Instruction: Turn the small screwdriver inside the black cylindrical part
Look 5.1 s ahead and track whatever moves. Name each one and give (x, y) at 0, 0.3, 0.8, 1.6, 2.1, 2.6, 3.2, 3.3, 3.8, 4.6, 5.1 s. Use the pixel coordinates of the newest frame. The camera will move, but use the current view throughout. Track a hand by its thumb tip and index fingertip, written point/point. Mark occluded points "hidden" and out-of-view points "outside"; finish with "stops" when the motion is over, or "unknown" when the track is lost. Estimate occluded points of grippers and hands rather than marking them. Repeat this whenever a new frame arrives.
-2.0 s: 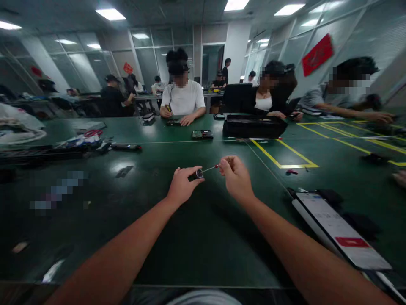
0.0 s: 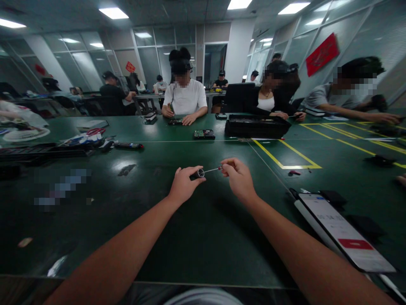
right hand: (222, 161)/(221, 165) (227, 160)/(221, 159) (224, 162)/(223, 162) (228, 157)/(225, 163) (225, 156)/(224, 165) (224, 159)/(220, 165) (225, 162)/(223, 159) (223, 161)/(222, 162) (230, 157)/(228, 164) stops

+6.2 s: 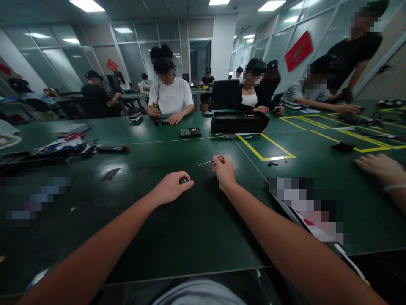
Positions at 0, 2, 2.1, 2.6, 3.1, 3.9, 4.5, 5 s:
small red-handled screwdriver: (211, 161) (207, 164) (207, 164) (207, 164) (205, 164) (205, 165) (208, 162) (201, 162)
black cylindrical part with silver rim: hidden hidden hidden hidden (45, 204) (183, 170) stops
right hand: (213, 156)/(214, 159) (209, 158)/(208, 162) (209, 158)/(208, 162) (209, 158)/(208, 162) (206, 159)/(207, 161) (208, 157)/(209, 163) (214, 154)/(214, 159) (205, 156)/(204, 159)

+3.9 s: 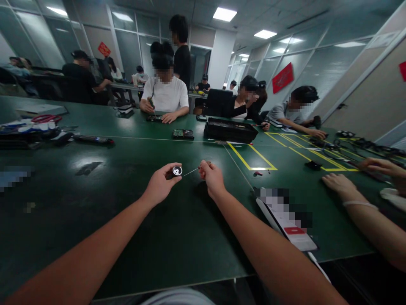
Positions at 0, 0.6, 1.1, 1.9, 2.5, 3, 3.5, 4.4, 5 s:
right hand: (201, 160)/(201, 167) (207, 158)/(207, 164) (199, 159)/(198, 162) (197, 161)/(194, 161) (199, 162)/(199, 159) (196, 162)/(195, 162) (197, 162)/(193, 165) (202, 158)/(201, 163) (199, 159)/(197, 164)

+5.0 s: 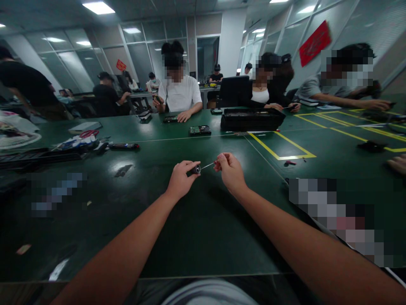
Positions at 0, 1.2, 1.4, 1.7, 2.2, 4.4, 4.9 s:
small red-handled screwdriver: (213, 164) (221, 157) (222, 155) (221, 155) (219, 157) (215, 162) (215, 162)
black cylindrical part with silver rim: (193, 170) (195, 170) (192, 166) (183, 162) (192, 180) hidden hidden
left hand: (197, 174)/(200, 162) (200, 174)/(201, 162) (198, 168)/(195, 156) (189, 162)/(189, 160) (193, 184)/(197, 177) unknown
right hand: (219, 153)/(217, 158) (231, 149)/(227, 154) (228, 150)/(227, 151) (228, 151)/(226, 152) (225, 152)/(223, 154) (221, 155)/(218, 158) (221, 155)/(219, 158)

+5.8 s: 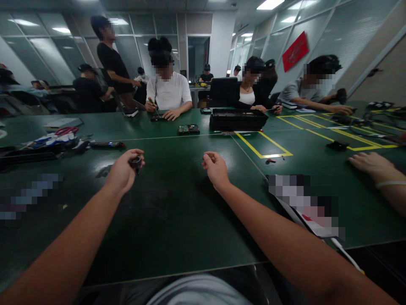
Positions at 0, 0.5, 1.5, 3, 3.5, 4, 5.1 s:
black cylindrical part with silver rim: (135, 163) (171, 162) (178, 167) (180, 168) stops
left hand: (139, 158)/(140, 152) (176, 166)/(177, 157) (181, 170)/(184, 159) (182, 172)/(185, 161) stops
right hand: (204, 154)/(203, 155) (200, 156)/(198, 160) (202, 152)/(201, 155) (204, 156)/(203, 155) (213, 149)/(212, 155) (208, 151)/(205, 155) (205, 152)/(203, 158)

